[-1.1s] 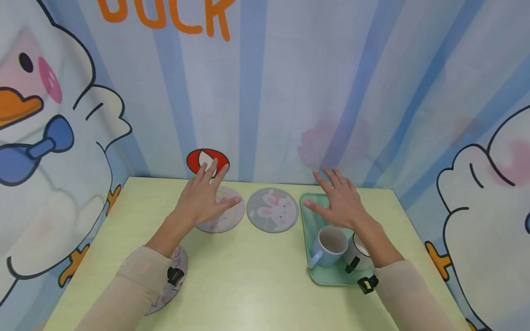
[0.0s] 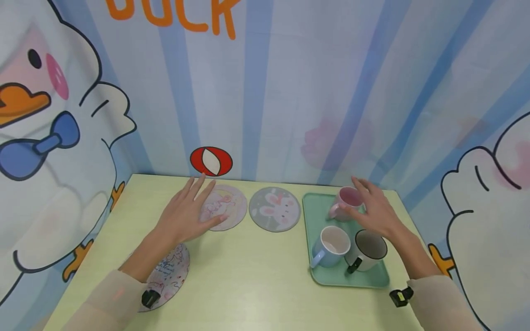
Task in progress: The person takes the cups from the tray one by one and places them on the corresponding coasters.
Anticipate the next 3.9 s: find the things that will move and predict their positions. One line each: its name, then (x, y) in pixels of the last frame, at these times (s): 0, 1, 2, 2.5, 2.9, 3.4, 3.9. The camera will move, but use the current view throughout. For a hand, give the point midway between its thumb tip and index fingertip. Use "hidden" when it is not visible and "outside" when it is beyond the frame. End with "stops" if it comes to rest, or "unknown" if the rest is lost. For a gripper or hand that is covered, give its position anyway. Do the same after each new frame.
left hand: (222, 196) (197, 221) (185, 242) (184, 256) (183, 261) (180, 268) (180, 264)
right hand: (340, 189) (363, 196) (363, 213) (361, 219) stops

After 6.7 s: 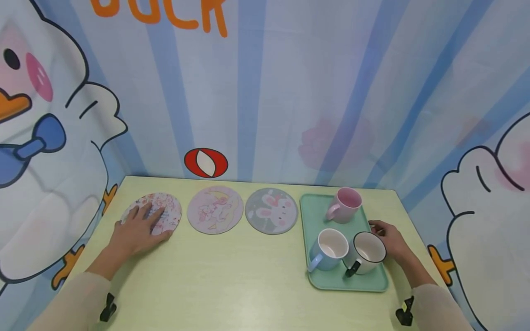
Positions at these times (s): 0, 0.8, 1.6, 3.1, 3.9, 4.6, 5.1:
left hand: (175, 215) (176, 207) (195, 198) (270, 227) (296, 242) (309, 252) (312, 255)

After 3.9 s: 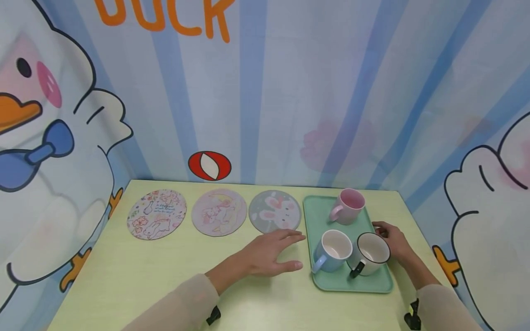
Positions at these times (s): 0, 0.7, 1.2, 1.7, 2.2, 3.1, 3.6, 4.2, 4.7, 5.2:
light blue mug: (334, 250) (334, 250) (334, 250) (334, 250) (335, 250) (334, 250) (334, 248) (329, 237) (319, 228) (298, 221)
left hand: (300, 243) (313, 253) (316, 256) (319, 257) (322, 262) (321, 256) (318, 249) (311, 241) (303, 232) (283, 226)

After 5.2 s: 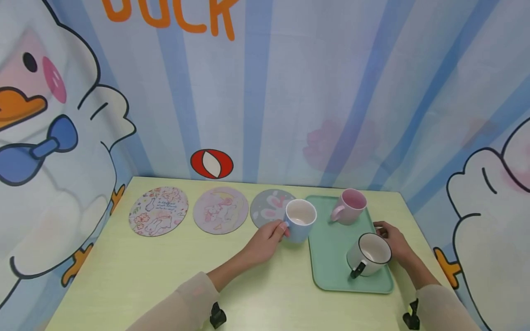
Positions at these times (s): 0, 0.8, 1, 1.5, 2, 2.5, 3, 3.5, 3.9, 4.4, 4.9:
light blue mug: (299, 221) (259, 213) (253, 213) (241, 209) (226, 201) (206, 194) (187, 187) (163, 183) (151, 186) (149, 192) (150, 198)
left hand: (285, 225) (249, 219) (244, 219) (233, 215) (219, 209) (201, 203) (184, 198) (162, 194) (154, 196) (152, 201) (153, 206)

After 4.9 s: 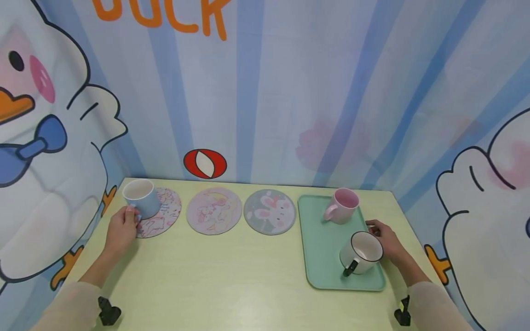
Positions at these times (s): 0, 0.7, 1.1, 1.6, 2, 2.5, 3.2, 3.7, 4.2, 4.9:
left hand: (145, 207) (145, 210) (145, 210) (146, 208) (135, 207) (139, 195) (177, 191) (202, 184) (224, 182) (249, 186)

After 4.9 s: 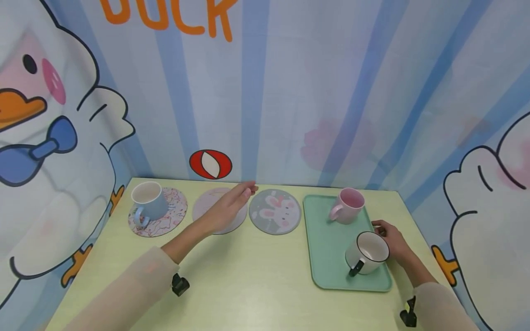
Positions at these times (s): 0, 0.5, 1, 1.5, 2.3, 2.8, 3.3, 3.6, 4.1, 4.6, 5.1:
left hand: (255, 186) (267, 191) (276, 190) (288, 190) (303, 203) (308, 210) (318, 220) (323, 229) (336, 247) (343, 258) (348, 260)

